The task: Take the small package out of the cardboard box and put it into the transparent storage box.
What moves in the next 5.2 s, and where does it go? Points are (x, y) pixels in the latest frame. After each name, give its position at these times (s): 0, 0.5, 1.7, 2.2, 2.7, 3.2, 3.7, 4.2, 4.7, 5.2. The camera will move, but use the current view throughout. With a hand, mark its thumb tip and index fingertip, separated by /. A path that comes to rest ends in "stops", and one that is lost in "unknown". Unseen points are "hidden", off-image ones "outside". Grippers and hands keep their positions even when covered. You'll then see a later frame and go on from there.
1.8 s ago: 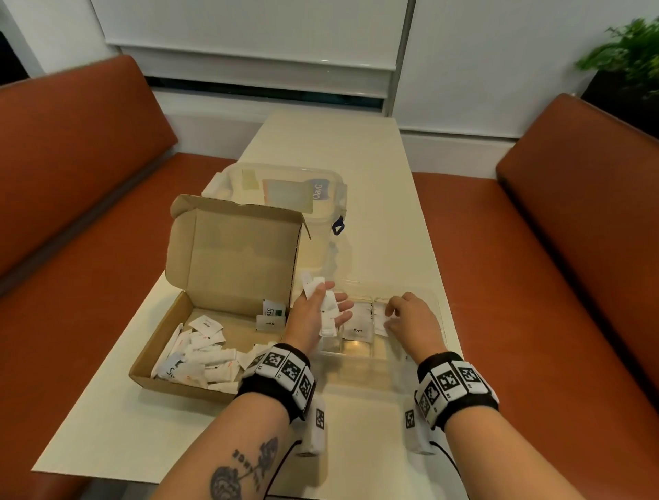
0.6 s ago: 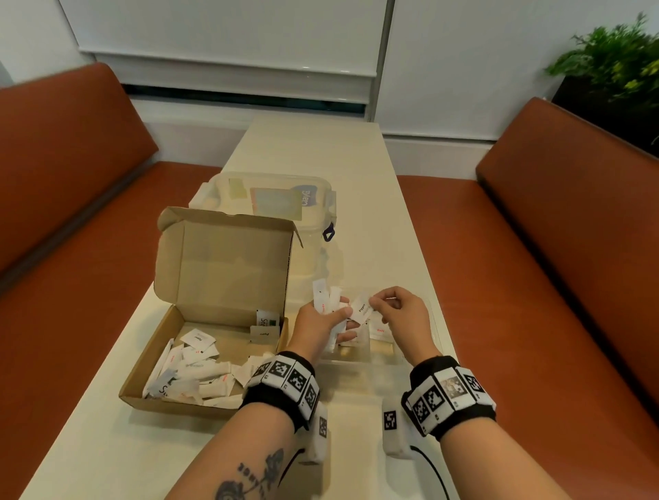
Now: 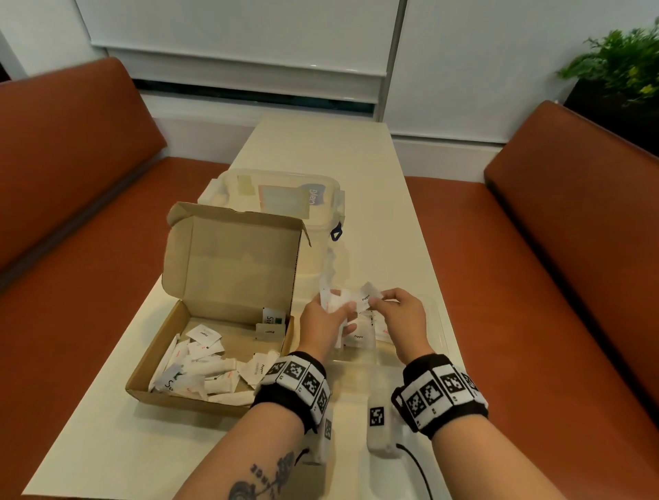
first bunch of white packets: (333, 301) (324, 299) (337, 302) (330, 292) (330, 290) (314, 294) (308, 296) (321, 297) (346, 305) (352, 313)
white packet with dark print: (368, 297) (357, 317) hidden (361, 333) stops
long white stick packet: hidden hidden hidden (374, 292) (377, 284) (342, 312) (331, 321) hidden hidden hidden
white packet with red print: hidden hidden hidden hidden hidden hidden hidden hidden (355, 322) (374, 296)
left hand: (352, 303)/(345, 295) (339, 295)/(336, 290) (365, 310)/(358, 302) (352, 287)/(350, 291) (354, 291)/(350, 289) (314, 278)/(326, 282) (309, 281)/(321, 286) (326, 280)/(337, 283) (332, 278)/(359, 288) (354, 300)/(363, 289)
right hand: (372, 298)/(375, 300) (364, 311)/(364, 310) (352, 294)/(351, 298) (401, 276)/(399, 274) (378, 282)/(373, 287) (336, 318)/(347, 310) (332, 330)/(329, 320) (337, 295)/(338, 295) (352, 311)/(357, 319) (378, 290)/(377, 295)

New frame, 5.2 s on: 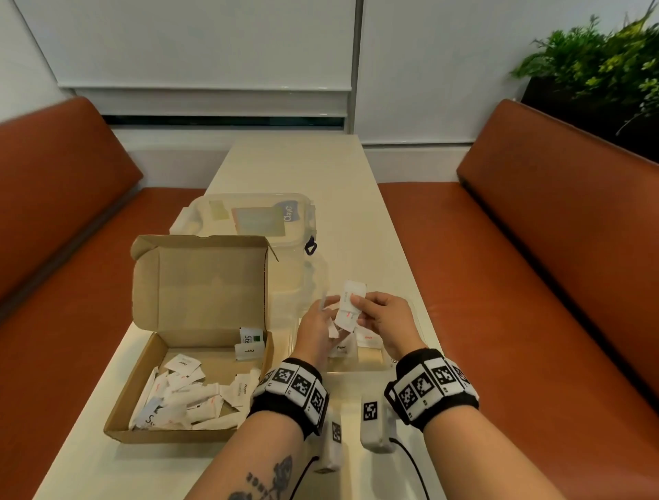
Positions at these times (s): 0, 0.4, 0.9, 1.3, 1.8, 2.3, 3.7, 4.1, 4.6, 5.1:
first bunch of white packets: (332, 325) (340, 340) (339, 320) (339, 314) (336, 315) (339, 319) (319, 317) (327, 320) (324, 320) (316, 314)
white packet with red print: (350, 305) (346, 312) (351, 306) (356, 304) (353, 306) (353, 309) (362, 329) hidden hidden hidden
small white packet: hidden hidden hidden hidden hidden hidden hidden hidden (346, 315) (365, 332)
left hand: (332, 311)/(340, 299) (350, 320)/(363, 323) (353, 311)/(355, 303) (353, 312)/(347, 300) (348, 313)/(341, 301) (354, 315)/(348, 305) (327, 315)/(323, 302) (344, 325)/(335, 309) (338, 327)/(330, 308) (311, 309)/(316, 297)
right hand: (354, 299)/(353, 304) (346, 305)/(345, 310) (352, 307)/(351, 310) (361, 303)/(367, 300) (361, 304)/(363, 301) (354, 295)/(354, 297) (371, 331)/(369, 334) (343, 311)/(344, 320) (349, 318)/(355, 315) (373, 330)/(370, 332)

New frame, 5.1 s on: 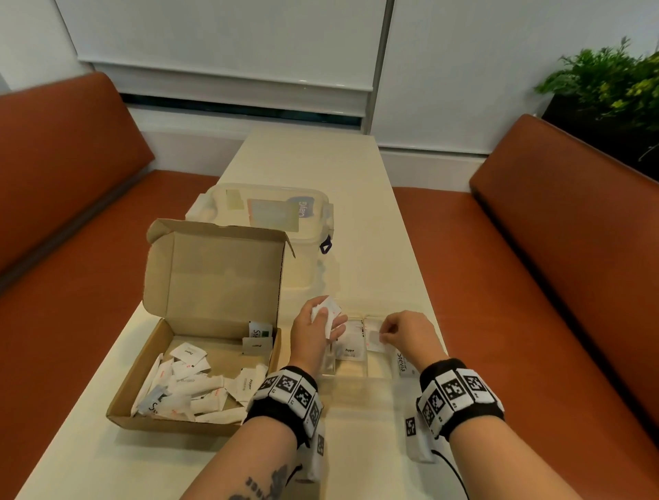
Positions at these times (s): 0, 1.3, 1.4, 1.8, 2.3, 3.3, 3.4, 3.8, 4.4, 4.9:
first bunch of white packets: (327, 314) (340, 322) (344, 324) (348, 327) (341, 325) (322, 319) (322, 319) (324, 320) (336, 324) (331, 317)
white packet with dark print: hidden hidden hidden (363, 325) (363, 318) (348, 337) (348, 338) (344, 336) (349, 338) (354, 341)
white packet with red print: hidden hidden hidden hidden hidden hidden hidden hidden (348, 326) (367, 313)
left hand: (323, 309)/(330, 298) (353, 326)/(345, 314) (359, 331)/(353, 316) (358, 334)/(360, 318) (354, 326)/(353, 314) (330, 312)/(334, 305) (331, 313)/(334, 305) (333, 318)/(336, 308) (344, 310)/(343, 314) (351, 319)/(349, 315)
right hand: (383, 335)/(380, 338) (365, 313)/(362, 317) (361, 318)/(358, 320) (365, 323)/(363, 322) (366, 325)/(371, 324) (360, 335)/(362, 332) (361, 334)/(361, 332) (351, 341)/(351, 336) (353, 322)/(356, 326) (380, 320)/(380, 322)

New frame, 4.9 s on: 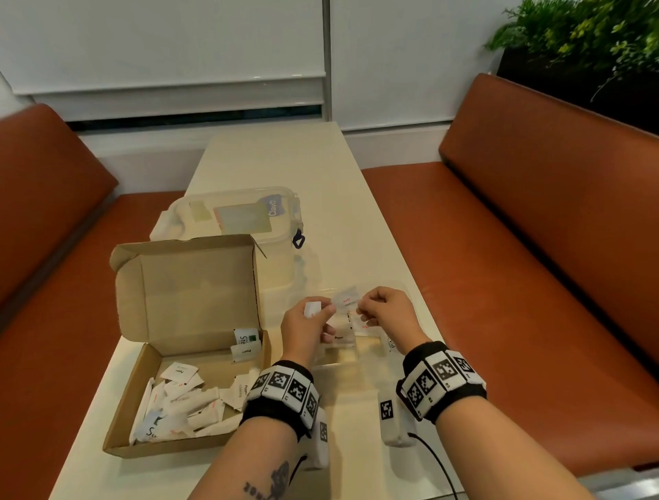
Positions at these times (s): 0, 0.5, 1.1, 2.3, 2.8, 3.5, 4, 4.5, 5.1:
white packet with red print: (346, 299) (361, 317) (359, 319) (364, 327) hidden hidden hidden hidden hidden
white packet with red print: hidden hidden hidden (348, 307) (363, 319) (359, 320) stops
left hand: (333, 307)/(331, 304) (315, 299)/(325, 303) (308, 300)/(323, 302) (339, 312)/(342, 305) (311, 321)/(304, 291) (288, 336)/(283, 292) (238, 295)/(248, 295) (144, 364)/(160, 345) (173, 402)/(183, 388)
right hand: (362, 303)/(362, 305) (370, 312)/(371, 314) (366, 321)/(368, 318) (348, 308)/(341, 294) (374, 310)/(369, 314) (372, 321)/(366, 324) (273, 314)/(274, 316) (189, 421)/(169, 374) (192, 416)/(192, 370)

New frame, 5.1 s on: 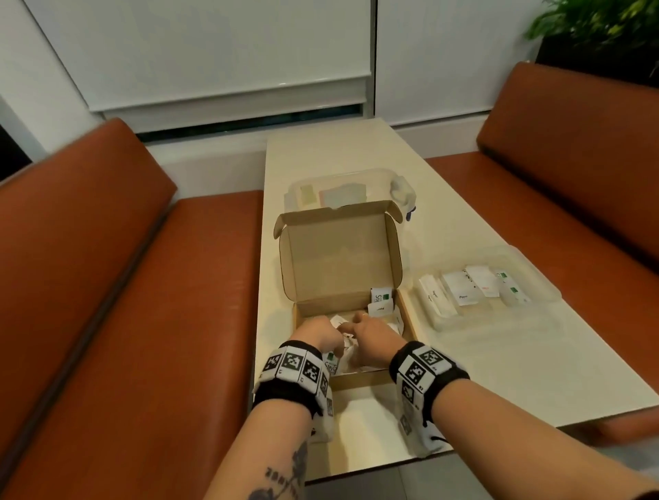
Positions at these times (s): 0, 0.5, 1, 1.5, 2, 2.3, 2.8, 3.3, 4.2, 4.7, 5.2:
second bunch of white packets: hidden (352, 341) (329, 298) (332, 292) (351, 286) (345, 275) (335, 279) (326, 281) (435, 261) (436, 267) (420, 275)
white packet with dark print: hidden hidden hidden hidden hidden hidden (371, 292) (384, 294) (511, 258) (498, 255) (476, 278)
left hand: (336, 351)/(333, 342) (346, 362)/(347, 346) (332, 315)/(332, 303) (342, 299)/(338, 288) (338, 277)/(297, 280) (346, 260)/(341, 267) (348, 278)/(350, 272) (343, 282)/(337, 279) (458, 256)/(440, 254) (457, 270)/(444, 260) (436, 279)/(429, 272)
right hand: (350, 364)/(336, 328) (355, 342)/(350, 337) (360, 299)/(363, 285) (341, 307)/(340, 304) (360, 287)/(364, 278) (355, 275)/(357, 267) (358, 282)/(356, 265) (381, 288)/(376, 282) (487, 266)/(487, 252) (463, 269)/(462, 261) (462, 289)/(464, 287)

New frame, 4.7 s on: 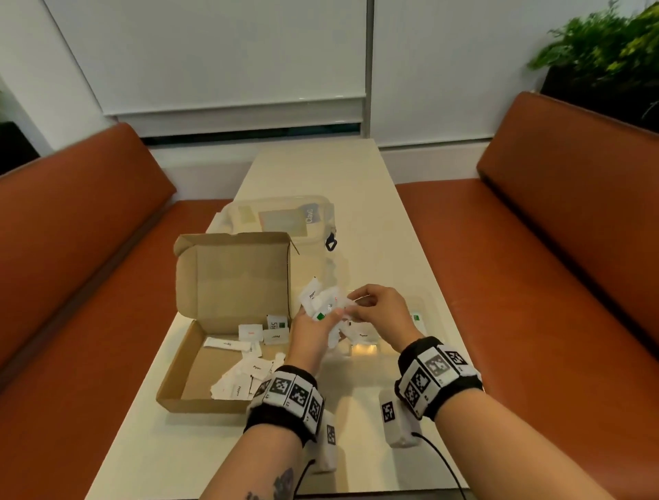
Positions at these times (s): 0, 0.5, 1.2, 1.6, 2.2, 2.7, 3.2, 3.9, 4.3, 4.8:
second bunch of white packets: (322, 304) (315, 309) (318, 310) (310, 301) (315, 295) (320, 293) (303, 284) (307, 293) (317, 297) (342, 302)
white packet with dark print: (353, 303) (357, 321) (354, 322) (353, 329) (353, 329) (353, 329) hidden hidden hidden hidden
small white packet: hidden hidden hidden (331, 315) (346, 292) (351, 293) (340, 331) (342, 326) hidden hidden
left hand: (341, 310)/(335, 297) (331, 315)/(323, 307) (332, 316)/(326, 308) (323, 303)/(317, 297) (331, 299)/(329, 287) (335, 298)/(335, 288) (316, 289)/(309, 283) (318, 299)/(311, 288) (330, 305)/(326, 293) (359, 313)/(356, 290)
right hand: (347, 309)/(351, 301) (362, 327)/(365, 326) (364, 329)/(365, 325) (336, 315)/(337, 311) (356, 295)/(350, 293) (353, 287)/(350, 286) (339, 325)/(345, 322) (341, 332)/(342, 314) (340, 321)/(341, 308) (358, 301)/(356, 295)

